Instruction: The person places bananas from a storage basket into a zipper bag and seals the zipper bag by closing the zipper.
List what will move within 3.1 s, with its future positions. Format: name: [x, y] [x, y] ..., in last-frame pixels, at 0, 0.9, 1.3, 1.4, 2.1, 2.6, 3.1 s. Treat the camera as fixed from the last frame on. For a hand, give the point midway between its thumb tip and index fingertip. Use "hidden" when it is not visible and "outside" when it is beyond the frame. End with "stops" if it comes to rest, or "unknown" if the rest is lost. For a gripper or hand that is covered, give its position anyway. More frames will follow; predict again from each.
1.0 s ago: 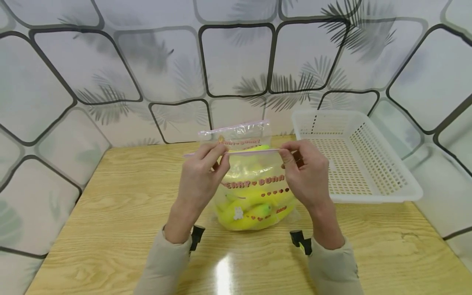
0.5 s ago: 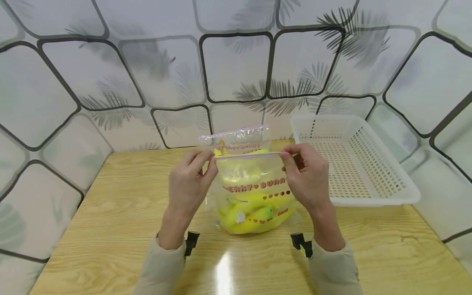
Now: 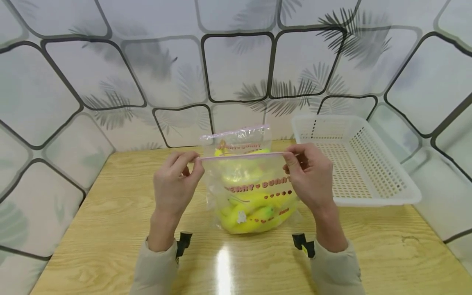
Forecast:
clear zipper bag of bananas: [252, 195] [253, 194] [240, 204] [233, 199] [167, 168] [165, 172] [168, 174]
left hand: [199, 158] [225, 192] [205, 192] [195, 187] [137, 172] [134, 170] [148, 172]
right hand: [285, 153] [305, 173] [279, 197] [274, 195] [205, 168] [195, 178] [192, 177]

